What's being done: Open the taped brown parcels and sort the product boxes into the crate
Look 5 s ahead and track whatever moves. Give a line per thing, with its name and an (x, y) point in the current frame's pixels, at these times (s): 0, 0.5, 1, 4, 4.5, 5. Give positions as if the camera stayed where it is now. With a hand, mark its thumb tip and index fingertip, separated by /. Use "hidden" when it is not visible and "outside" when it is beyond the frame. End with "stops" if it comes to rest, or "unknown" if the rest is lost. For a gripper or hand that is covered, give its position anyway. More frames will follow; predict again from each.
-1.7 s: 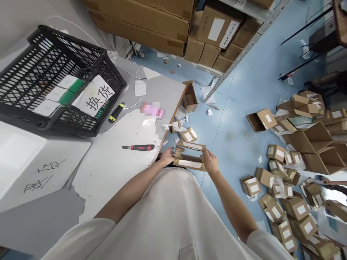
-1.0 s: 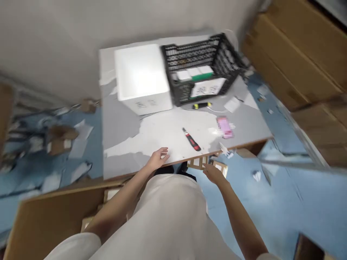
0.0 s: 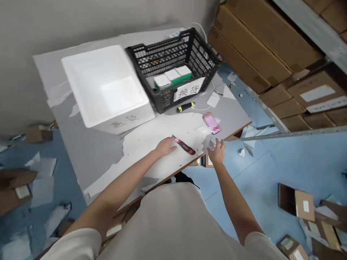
clear plastic wrapper scrap: (203, 131) (208, 142) (224, 168) hidden hidden hidden
left hand: (176, 147)/(176, 140) (204, 140)/(207, 141) (214, 162)/(216, 164) (96, 207)/(97, 204) (90, 238)/(92, 230) outside/(149, 252)
right hand: (209, 147)/(216, 139) (214, 148)/(211, 145) (219, 171)/(225, 168) (78, 170)/(86, 161) (24, 226)/outside outside

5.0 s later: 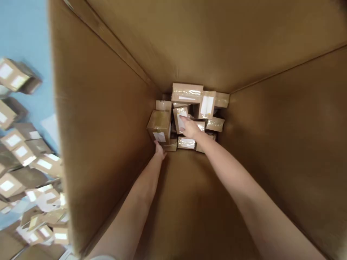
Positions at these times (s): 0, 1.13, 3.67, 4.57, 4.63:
taped brown parcel with yellow sticker: (159, 125) (241, 164) hidden outside outside
slim taped brown parcel: (187, 93) (187, 93) (184, 91) (196, 129) (200, 131)
right hand: (174, 126)/(175, 118) (292, 198)/(291, 173) (199, 104)/(203, 98) (219, 131)/(222, 134) (230, 141)/(233, 141)

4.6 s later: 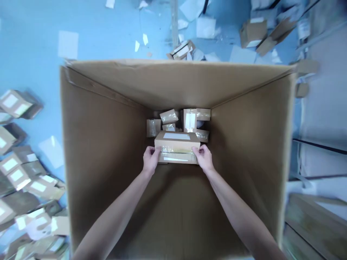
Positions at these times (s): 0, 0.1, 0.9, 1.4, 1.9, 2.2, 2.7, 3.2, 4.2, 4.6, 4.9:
slim taped brown parcel: (177, 147) (178, 152) hidden outside outside outside outside outside outside outside outside
left hand: (161, 146)/(157, 151) (162, 155)/(156, 154) unknown
right hand: (193, 149)/(198, 150) (197, 158)/(203, 157) unknown

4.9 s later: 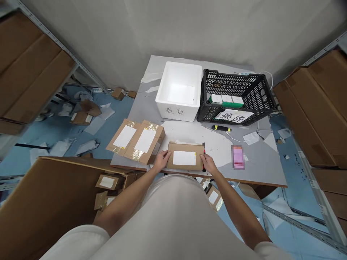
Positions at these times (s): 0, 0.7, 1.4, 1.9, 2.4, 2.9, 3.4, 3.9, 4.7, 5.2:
red and black utility knife: (204, 153) (204, 153) (204, 153) (202, 155) (192, 139) (174, 149) (177, 148) (178, 150) (216, 160) (208, 162)
left hand: (170, 153)/(170, 154) (168, 168)/(169, 157) (172, 154)/(169, 149) (172, 155)/(168, 147) (177, 162)/(181, 159) (177, 162)/(180, 160) (177, 162)/(180, 159) (177, 163)/(180, 159) (178, 163)/(180, 159) (183, 163)/(181, 142)
right hand: (200, 156)/(200, 160) (200, 169)/(198, 159) (199, 150)/(199, 157) (202, 159)/(207, 155) (201, 151)/(199, 140) (190, 156)/(177, 151) (189, 156)/(178, 151) (190, 155)/(178, 151) (225, 170)/(218, 159) (210, 168)/(211, 160)

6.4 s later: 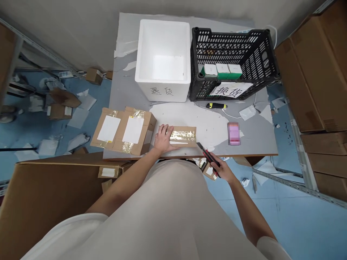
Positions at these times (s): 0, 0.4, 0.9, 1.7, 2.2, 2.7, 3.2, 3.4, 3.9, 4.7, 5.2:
red and black utility knife: (208, 156) (195, 139) (199, 137) (208, 128) (209, 147) (211, 148) (220, 151) (208, 140) (205, 124) (205, 141) (206, 127)
left hand: (179, 147)/(174, 127) (179, 140)/(169, 128) (175, 141)/(173, 133) (171, 139)/(163, 138) (183, 147)/(179, 124) (183, 144)/(179, 123) (183, 146)/(178, 123) (177, 147)/(163, 129) (166, 128)/(165, 132) (166, 145)/(165, 142) (177, 145)/(178, 140)
right hand: (212, 163)/(211, 153) (196, 140)/(195, 139) (198, 141)/(198, 140) (208, 130)/(208, 130) (209, 150)/(208, 145) (211, 150)/(208, 144) (218, 154)/(216, 150) (209, 144)/(207, 142) (204, 128)/(202, 128) (204, 144)/(203, 143) (206, 133)/(205, 131)

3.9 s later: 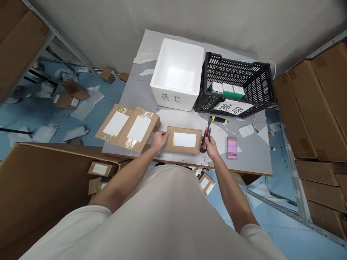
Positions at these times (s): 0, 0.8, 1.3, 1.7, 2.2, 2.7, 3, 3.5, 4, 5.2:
red and black utility knife: (207, 134) (204, 150) (207, 137) (182, 140) (182, 141) (219, 151) (215, 156) (212, 154) (212, 160) (197, 144)
left hand: (169, 132)/(168, 136) (167, 148)/(166, 146) (178, 150)/(179, 145) (177, 151)/(181, 148) (177, 151)/(181, 148) (176, 150)/(181, 148) (182, 153)/(184, 138) (181, 153)/(182, 131) (181, 151)/(183, 130) (178, 148)/(177, 139)
right hand: (205, 137)/(203, 137) (204, 153)/(202, 152) (206, 142)/(205, 140) (184, 143)/(185, 141) (190, 144)/(187, 142) (229, 156)/(228, 154) (216, 157)/(215, 153) (213, 154)/(210, 148) (210, 158)/(207, 152) (197, 144)/(196, 145)

